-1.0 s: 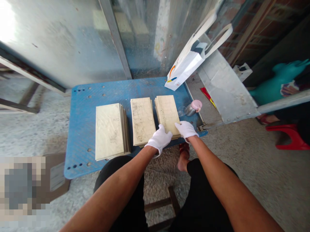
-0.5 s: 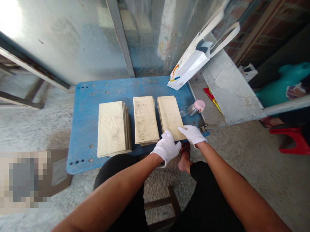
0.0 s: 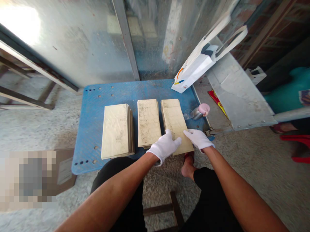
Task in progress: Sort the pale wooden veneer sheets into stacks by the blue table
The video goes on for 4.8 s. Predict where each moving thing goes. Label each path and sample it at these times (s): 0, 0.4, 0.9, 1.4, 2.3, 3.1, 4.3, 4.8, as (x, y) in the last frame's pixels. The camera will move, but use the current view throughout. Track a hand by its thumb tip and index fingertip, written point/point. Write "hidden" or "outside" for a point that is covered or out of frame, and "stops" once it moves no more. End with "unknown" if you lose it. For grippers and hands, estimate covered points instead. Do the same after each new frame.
pale wooden veneer sheet: (177, 131) (177, 131) (179, 135) (180, 135) (180, 132) (175, 142) (181, 156) (185, 157)
left hand: (181, 140)/(173, 137) (180, 137)/(173, 134) (177, 139)/(175, 138) (179, 138)/(176, 136) (175, 135)/(174, 135) (176, 138)/(176, 136) (171, 149)/(167, 136) (160, 126)/(148, 117)
right hand: (184, 132)/(184, 136) (183, 131)/(184, 134) (183, 134)/(186, 136) (184, 127)/(185, 133) (183, 124)/(186, 128) (184, 132)/(184, 124) (186, 154)/(184, 152) (191, 157)/(188, 154)

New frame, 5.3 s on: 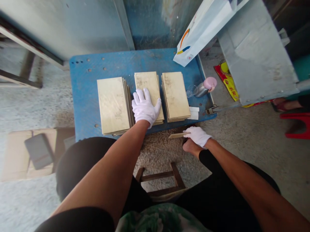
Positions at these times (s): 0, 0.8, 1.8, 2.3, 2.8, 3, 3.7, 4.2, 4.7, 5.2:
pale wooden veneer sheet: (182, 132) (176, 130) (166, 126) (166, 126) (166, 126) (166, 126) (166, 126) (166, 126) (166, 126) hidden
pale wooden veneer sheet: (175, 95) (175, 95) (175, 95) (175, 96) (180, 104) (180, 107) (181, 110) (186, 120) (178, 135) (178, 130)

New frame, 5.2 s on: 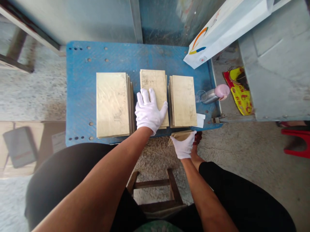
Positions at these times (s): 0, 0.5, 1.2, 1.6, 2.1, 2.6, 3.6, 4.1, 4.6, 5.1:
pale wooden veneer sheet: (180, 137) (178, 137) (178, 137) (179, 137) (178, 137) (169, 141) stops
pale wooden veneer sheet: (184, 101) (184, 101) (184, 101) (184, 101) (184, 101) (184, 101) (183, 114) (183, 116) (192, 131) (177, 143)
right hand: (172, 136)/(194, 132) (178, 135)/(194, 127) (177, 136)/(196, 128) (167, 137)/(190, 126) (169, 134)/(190, 126) (183, 118)/(205, 113) (170, 110)/(193, 99) (171, 109)/(195, 97) (183, 126)/(217, 115) (172, 140)/(193, 134)

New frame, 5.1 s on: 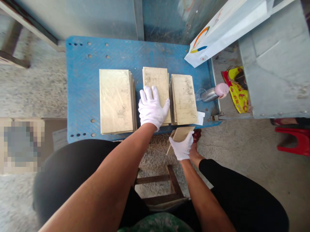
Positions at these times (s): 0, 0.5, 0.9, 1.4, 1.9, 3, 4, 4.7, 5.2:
pale wooden veneer sheet: (185, 99) (185, 99) (185, 99) (185, 99) (185, 99) (187, 114) (188, 122) (187, 120) (183, 133)
right hand: (172, 137)/(193, 131) (175, 136)/(194, 131) (177, 135)/(193, 128) (179, 134)/(196, 126) (179, 113)/(201, 102) (174, 102)/(196, 93) (171, 100)/(191, 89) (181, 105)/(195, 100) (184, 128)/(192, 128)

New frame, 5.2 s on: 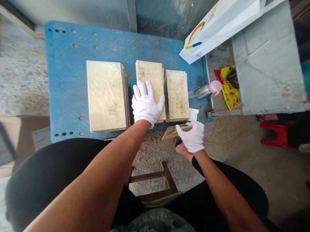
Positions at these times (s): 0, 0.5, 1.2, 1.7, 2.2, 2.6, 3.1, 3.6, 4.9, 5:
pale wooden veneer sheet: (178, 130) (178, 130) (176, 132) (176, 129) (175, 129) (171, 133) stops
pale wooden veneer sheet: (177, 94) (177, 94) (177, 94) (177, 94) (177, 94) (177, 94) (177, 95) (180, 111) (183, 120) (182, 119)
right hand: (178, 125)/(186, 125) (169, 130)/(180, 122) (174, 129)/(187, 121) (164, 130)/(187, 123) (166, 130)/(185, 121) (176, 124)/(194, 117) (166, 109)/(186, 99) (170, 129)/(189, 118) (169, 114)/(196, 104) (169, 114)/(196, 103)

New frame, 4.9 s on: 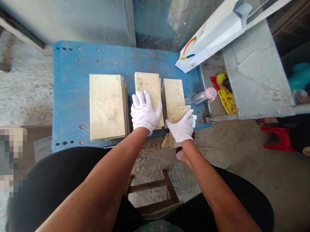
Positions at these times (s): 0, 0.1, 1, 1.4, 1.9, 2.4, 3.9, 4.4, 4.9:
pale wooden veneer sheet: (180, 126) (180, 125) (177, 141) (177, 140) (173, 141) (173, 141) (173, 141) hidden hidden
pale wooden veneer sheet: (174, 94) (174, 94) (174, 94) (174, 94) (174, 94) (174, 94) (191, 102) (190, 119) (192, 126)
left hand: (160, 104)/(146, 92) (160, 105)/(146, 92) (161, 105)/(146, 92) (161, 105)/(146, 92) (161, 105)/(146, 92) (160, 105)/(146, 92) (180, 122)/(166, 112) (180, 141)/(166, 130) (179, 141)/(177, 138)
right hand: (168, 121)/(193, 110) (168, 120)/(193, 109) (168, 141)/(191, 135) (168, 141)/(189, 136) (174, 141)/(187, 135) (177, 119)/(187, 113) unknown

